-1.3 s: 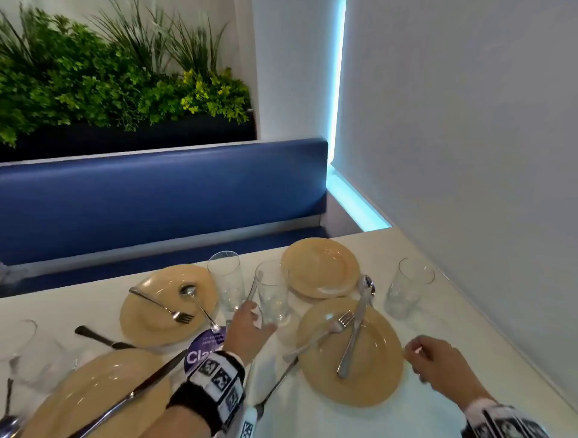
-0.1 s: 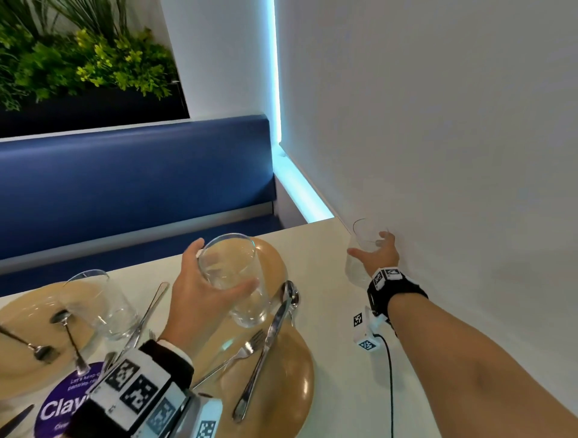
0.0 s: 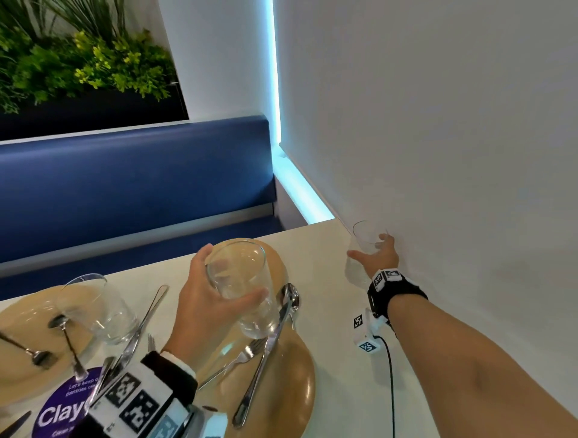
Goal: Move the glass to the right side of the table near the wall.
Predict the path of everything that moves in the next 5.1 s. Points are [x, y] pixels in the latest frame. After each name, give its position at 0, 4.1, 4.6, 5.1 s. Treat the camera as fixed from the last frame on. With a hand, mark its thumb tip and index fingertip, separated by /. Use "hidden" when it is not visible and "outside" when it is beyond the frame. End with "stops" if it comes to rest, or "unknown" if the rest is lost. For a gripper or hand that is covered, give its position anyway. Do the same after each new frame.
clear drinking glass: [244, 287] [389, 279] stops
clear drinking glass: [99, 309] hidden [417, 313] [417, 313]

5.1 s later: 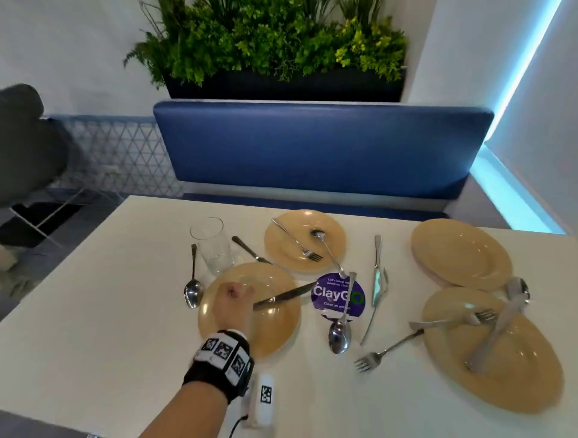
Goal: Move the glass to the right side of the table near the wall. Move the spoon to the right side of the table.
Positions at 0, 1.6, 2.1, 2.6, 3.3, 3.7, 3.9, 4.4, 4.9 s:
clear drinking glass: [213, 246] hidden hidden hidden outside outside outside outside hidden
metal spoon: [518, 300] [518, 300] [518, 300] [518, 300] [518, 300] hidden hidden hidden [317, 303]

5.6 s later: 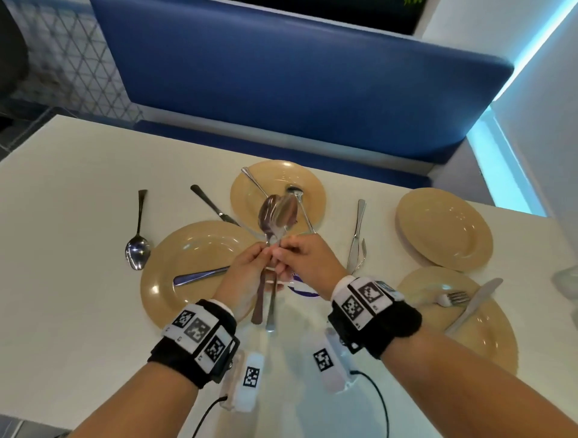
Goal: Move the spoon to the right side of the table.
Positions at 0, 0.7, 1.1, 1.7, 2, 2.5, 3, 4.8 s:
metal spoon: [265, 253] [245, 250] [227, 251] [247, 244] [253, 248] [272, 244] [285, 253] hidden
metal spoon: [276, 257] [246, 249] [228, 250] [247, 244] [254, 248] [273, 244] [286, 253] hidden
metal spoon: [303, 210] [302, 204] [301, 186] [254, 248] [258, 248] [277, 245] [291, 253] hidden
metal spoon: [139, 232] [139, 232] [139, 232] [139, 232] [139, 232] [139, 232] [131, 244] hidden
left hand: [272, 248]/[283, 255] [246, 247]/[257, 250] [231, 241]/[241, 252] [246, 238]/[259, 240] [251, 242]/[263, 237] [143, 216]/[165, 210] [126, 251]/[133, 253] unknown
right hand: [275, 250]/[274, 260] [307, 209]/[309, 211] [300, 199]/[304, 198] [250, 244]/[246, 245] [253, 251]/[251, 262] [267, 246]/[274, 254] [280, 254]/[283, 264] unknown

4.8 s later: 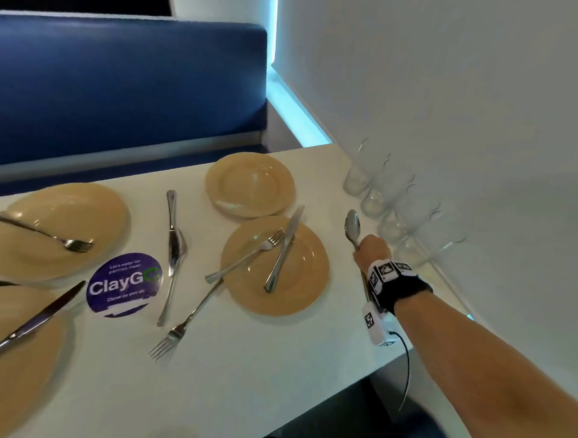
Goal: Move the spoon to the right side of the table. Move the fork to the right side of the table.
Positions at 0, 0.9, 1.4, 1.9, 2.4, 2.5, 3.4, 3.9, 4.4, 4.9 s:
metal fork: [247, 257] [247, 257] [247, 257] [194, 282] [119, 318] [100, 323] [61, 333] [55, 332] [55, 318] [44, 317]
metal fork: [188, 320] [188, 320] [188, 320] [188, 320] [188, 320] [190, 318] [65, 329] [55, 332] [54, 318] [43, 317]
metal fork: [172, 282] [172, 282] [172, 282] [172, 282] [172, 282] [172, 282] [172, 282] [168, 278] [53, 316] [32, 320]

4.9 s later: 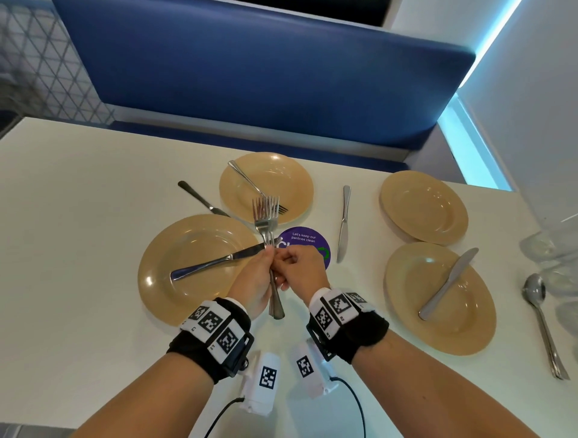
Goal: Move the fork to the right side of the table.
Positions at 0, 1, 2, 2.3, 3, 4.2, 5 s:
metal fork: [270, 256] [195, 244] [307, 258] [350, 269] [408, 291] hidden [532, 323]
metal fork: [270, 256] [195, 244] [308, 258] [351, 269] [410, 291] hidden [532, 323]
metal fork: [272, 256] [192, 242] [310, 258] [354, 269] [416, 293] hidden [532, 323]
metal fork: [254, 186] [252, 195] [321, 222] [364, 239] [404, 287] hidden [532, 323]
left hand: [272, 244]/[291, 257] [197, 235]/[210, 244] [311, 247]/[320, 259] [354, 258]/[362, 275] [408, 273]/[425, 300] unknown
right hand: [274, 261]/[273, 264] [262, 215]/[265, 200] [320, 239]/[315, 251] [355, 252]/[353, 261] [411, 271]/[421, 293] unknown

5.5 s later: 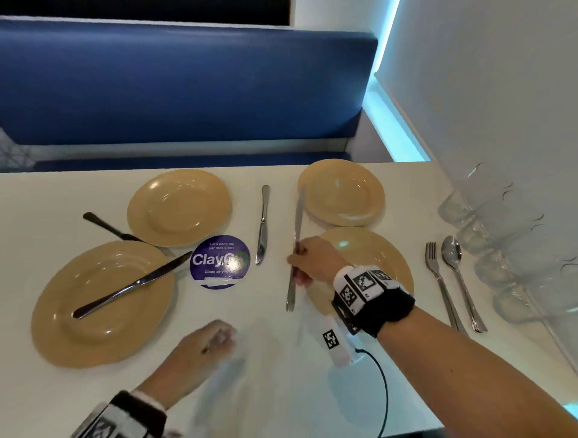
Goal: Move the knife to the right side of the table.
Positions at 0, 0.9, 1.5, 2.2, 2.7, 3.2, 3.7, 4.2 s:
metal table knife: [296, 263] [123, 271] [42, 286] [11, 305] [5, 298] [13, 292] outside [3, 297]
metal table knife: [263, 224] [261, 226] [201, 280] [23, 297] [5, 298] [20, 291] outside [3, 297]
metal table knife: [134, 284] [134, 284] [134, 284] [139, 284] [88, 286] [46, 304] [31, 313] [39, 305]
metal table knife: [120, 234] [120, 234] [120, 234] [120, 234] [120, 234] [120, 234] [99, 224] [102, 238]

